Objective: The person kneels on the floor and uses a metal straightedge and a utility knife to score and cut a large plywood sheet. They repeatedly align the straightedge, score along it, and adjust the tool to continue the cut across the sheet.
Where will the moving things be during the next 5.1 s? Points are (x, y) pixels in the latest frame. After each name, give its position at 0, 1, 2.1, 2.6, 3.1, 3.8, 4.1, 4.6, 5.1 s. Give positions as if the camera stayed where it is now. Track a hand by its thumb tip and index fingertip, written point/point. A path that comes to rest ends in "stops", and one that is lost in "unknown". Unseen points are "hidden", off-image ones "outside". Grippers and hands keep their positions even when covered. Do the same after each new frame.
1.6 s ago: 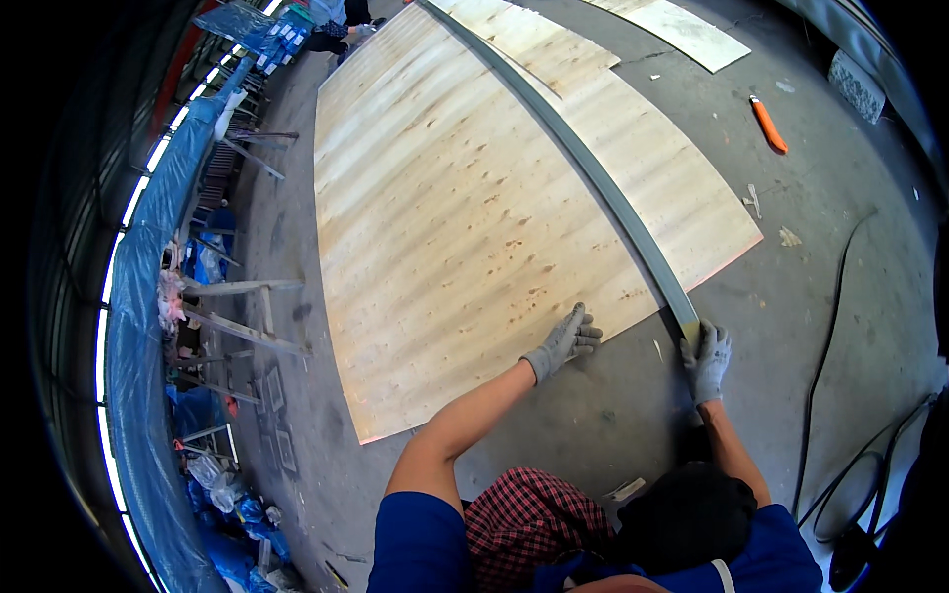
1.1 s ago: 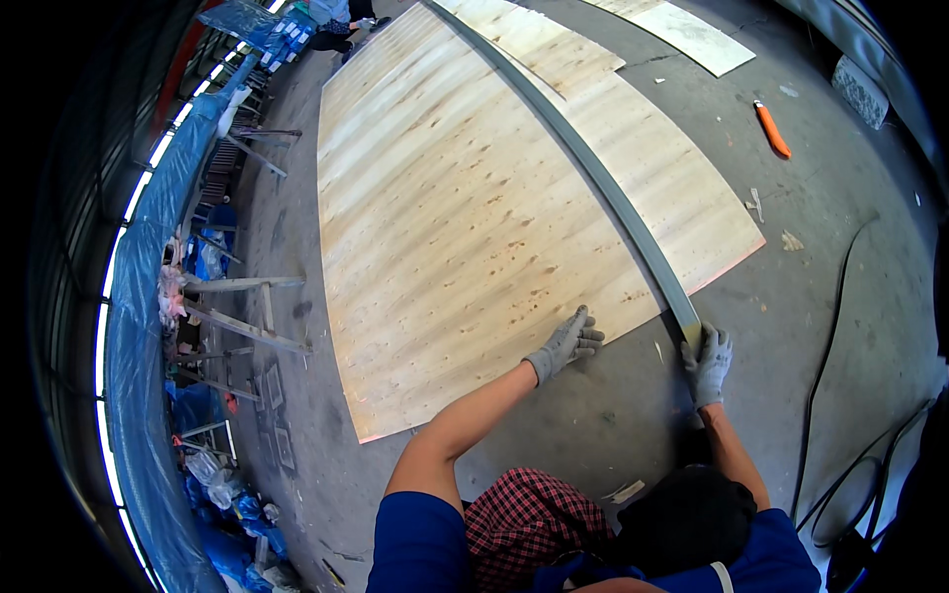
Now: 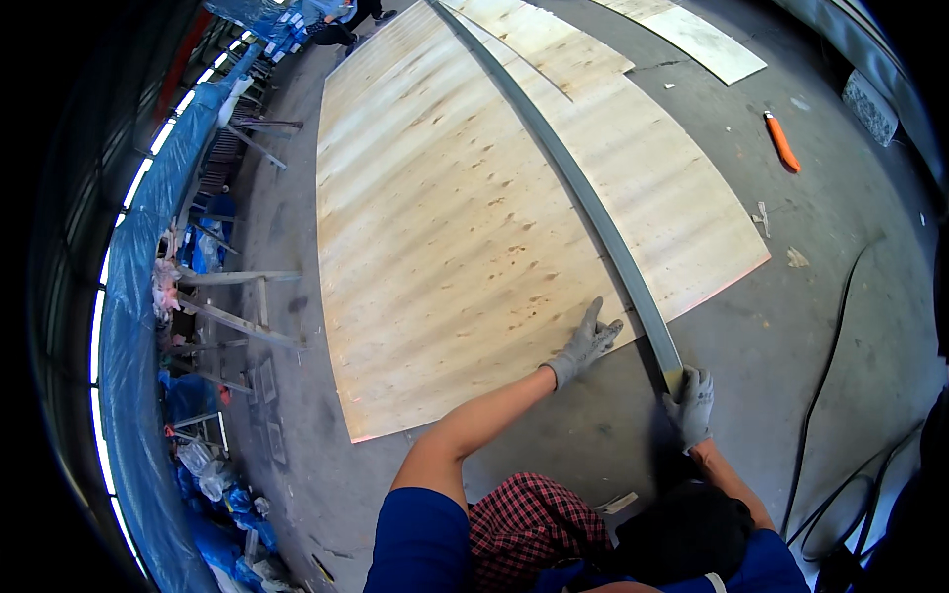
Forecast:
long grey metal straightedge: (569, 169) (587, 169) (532, 102) (532, 102) (532, 102) (576, 198) (602, 195) (609, 192) (593, 200)
narrow plywood offcut strip: (552, 47) (552, 47) (555, 51) (568, 0) (704, 44) (749, 69) stops
left hand: (620, 327)/(598, 300) (633, 284)/(600, 245) (602, 208)/(576, 190) (605, 214)/(579, 195) (601, 206)/(576, 189) (583, 200)/(559, 182) (608, 213)/(582, 187) unknown
right hand: (670, 396)/(685, 369) (675, 365)/(695, 340) (632, 70)/(634, 77) outside/(651, 3) (858, 128)/(851, 130) (697, 366)/(719, 337) (674, 384)/(698, 349) stops

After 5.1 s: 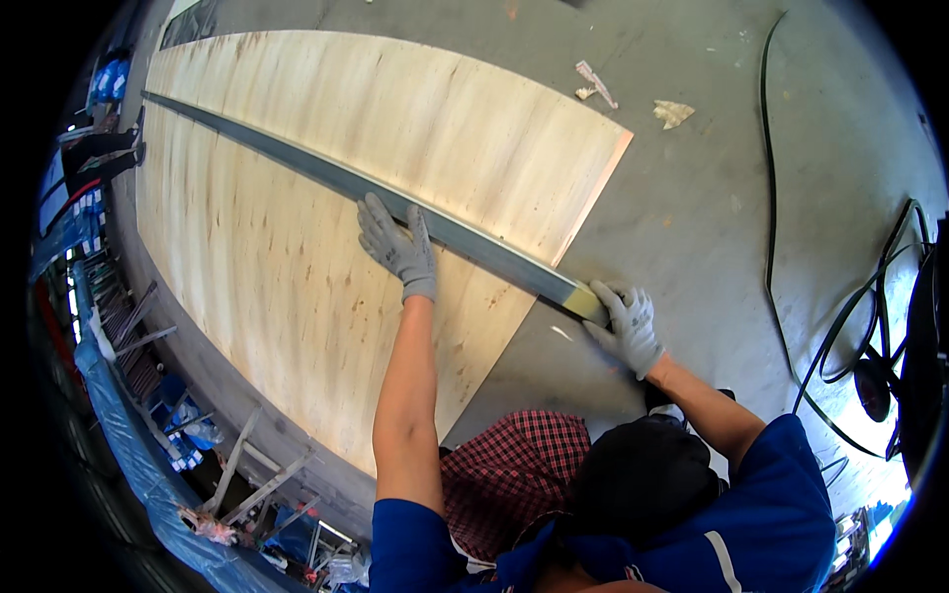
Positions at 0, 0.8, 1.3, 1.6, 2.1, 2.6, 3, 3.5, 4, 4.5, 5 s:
long grey metal straightedge: (383, 197) (360, 179) (360, 179) (360, 179) (360, 179) (360, 179) (360, 179) (352, 174) (350, 175) (348, 168) (383, 179)
orange utility knife: hidden outside outside (601, 15) (692, 175) (631, 206) (591, 228) (577, 273) (574, 288) (541, 290) (536, 299)
left hand: (416, 204)/(368, 195) (429, 202)/(378, 193) (428, 200)/(377, 191) (429, 198)/(377, 190) (418, 200)/(370, 192) (417, 195)/(371, 186) (414, 204)/(374, 191) (453, 239)/(410, 221) (456, 237)/(411, 220) (452, 237)/(414, 224) (447, 238)/(412, 226)
right hand: (592, 325)/(598, 283) outside outside (610, 37)/(631, 33) (656, 208)/(650, 177) (636, 264)/(625, 214) (607, 252)/(592, 240) (579, 292)/(568, 267) (569, 289)/(558, 287) (544, 301)/(542, 281) (528, 305)/(538, 303)

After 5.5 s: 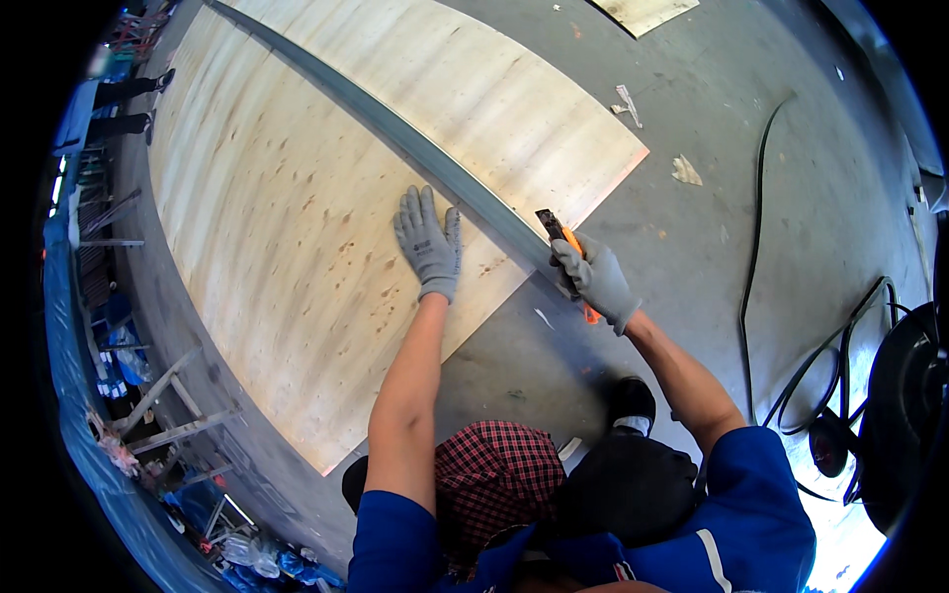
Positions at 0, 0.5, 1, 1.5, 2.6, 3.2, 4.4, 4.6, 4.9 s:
long grey metal straightedge: (408, 142) (412, 144) (413, 149) (411, 147) (341, 87) (340, 91) (350, 99) stops
orange utility knife: (568, 255) (574, 250) (578, 249) (536, 217) (621, 219) (620, 220) hidden hidden hidden
left hand: (454, 209)/(425, 188) (452, 210)/(424, 189) (458, 209)/(420, 187) (509, 208)/(452, 159) (512, 228)/(460, 166) (485, 225)/(453, 174) (487, 207)/(453, 174) stops
right hand: (555, 241)/(558, 264) (568, 231)/(554, 239) (565, 237)/(566, 242) (553, 230)/(558, 225) (623, 233)/(632, 221) (620, 236)/(631, 230) unknown

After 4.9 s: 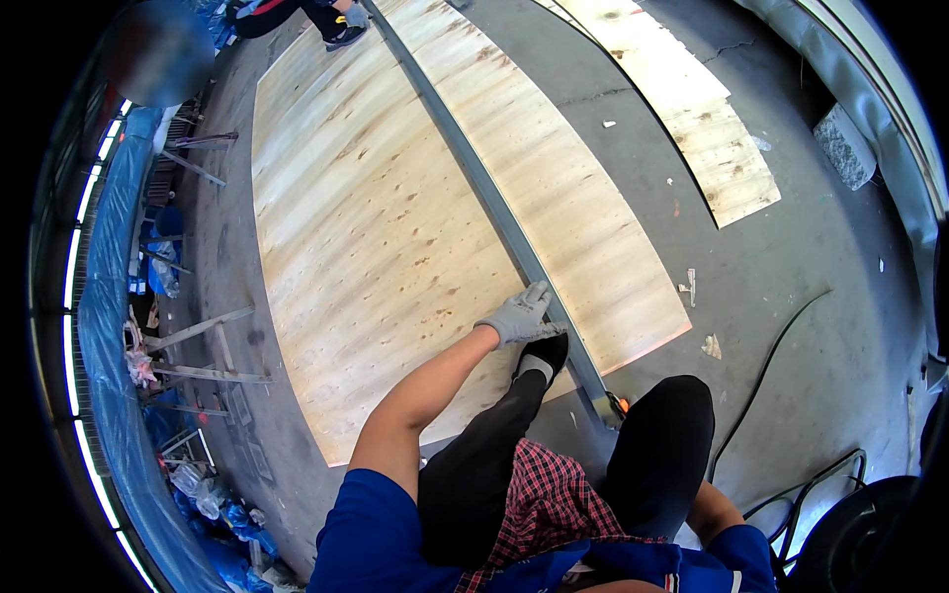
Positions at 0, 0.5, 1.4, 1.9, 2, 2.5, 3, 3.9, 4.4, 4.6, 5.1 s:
long grey metal straightedge: (479, 181) (482, 179) (504, 221) (510, 234) (512, 232) (516, 239) (482, 179) stops
orange utility knife: hidden hidden hidden hidden hidden (593, 351) (591, 348) (608, 384) (618, 380) (623, 377) (613, 335)

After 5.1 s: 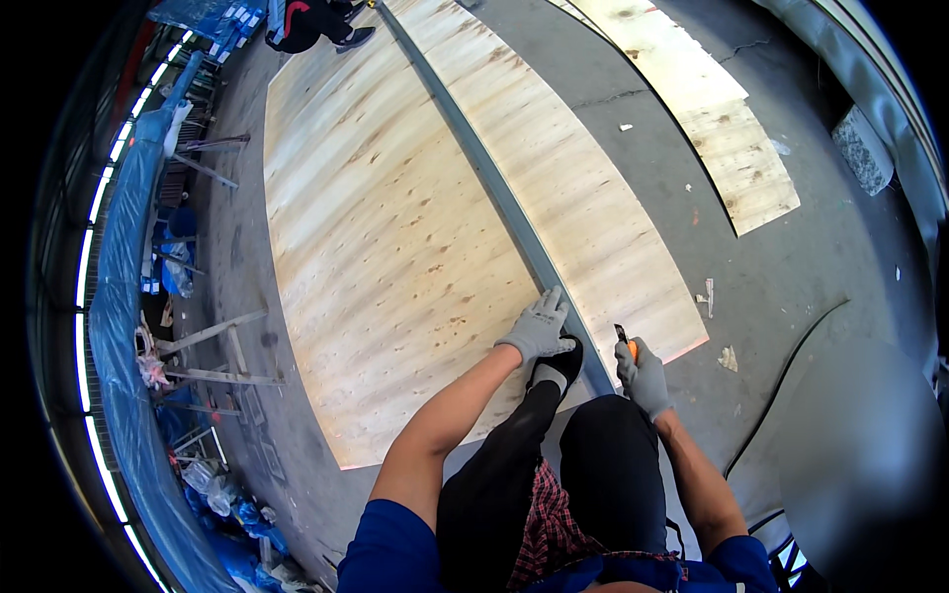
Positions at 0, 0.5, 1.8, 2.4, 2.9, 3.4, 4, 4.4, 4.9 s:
long grey metal straightedge: (491, 181) (491, 178) (520, 225) (527, 232) (524, 234) (482, 169) stops
orange utility knife: (629, 347) (639, 351) (564, 274) (563, 265) (606, 357) (612, 345) (621, 327) (611, 329) (609, 327)
left hand: (571, 345)/(562, 303) (570, 344)/(561, 302) (557, 337)/(559, 301) (562, 336)/(559, 295) (559, 332)/(556, 295) (556, 332)/(554, 300) (565, 323)/(557, 294) (583, 300)/(579, 290) (593, 299)/(599, 294)
right hand: (620, 347)/(625, 363) (631, 355)/(631, 357) (573, 287)/(579, 281) (568, 277)/(572, 271) (614, 367)/(619, 367) (634, 415)/(643, 408) (605, 317)/(611, 329) (600, 313)/(600, 328) (601, 315)/(598, 327)

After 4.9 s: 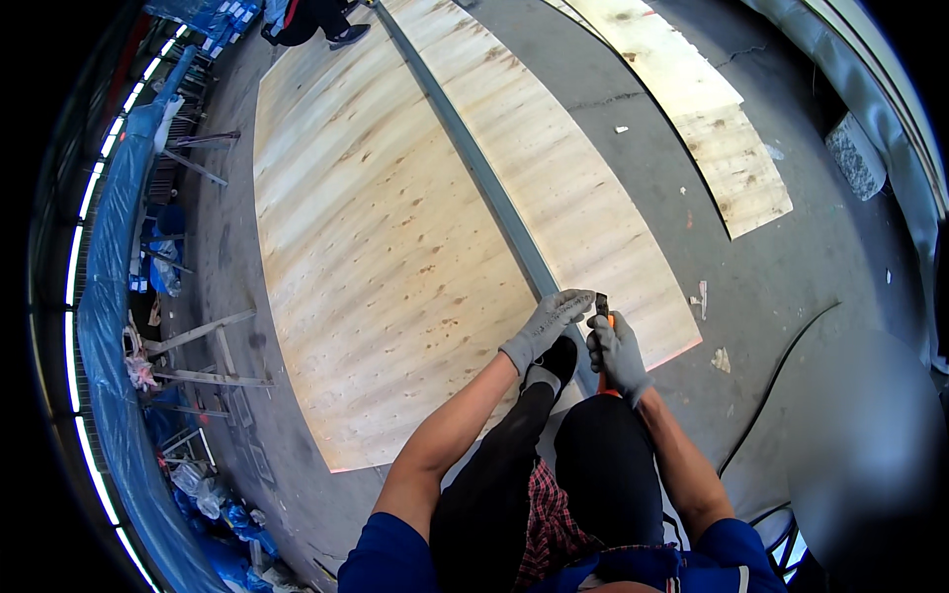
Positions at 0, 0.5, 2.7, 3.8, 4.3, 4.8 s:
orange utility knife: (605, 329) (643, 363) (614, 364) (634, 343) (649, 338) (655, 337)
left hand: (588, 301)/(594, 296) (552, 297)/(559, 299) (386, 384)/(388, 385) (589, 328)/(586, 319) (588, 349)/(587, 341) (587, 349)/(587, 342)
right hand: (597, 317)/(593, 329) (637, 346)/(634, 356) (601, 367)/(612, 365) (624, 344)/(625, 346) (637, 338)/(640, 346) (643, 337)/(647, 345)

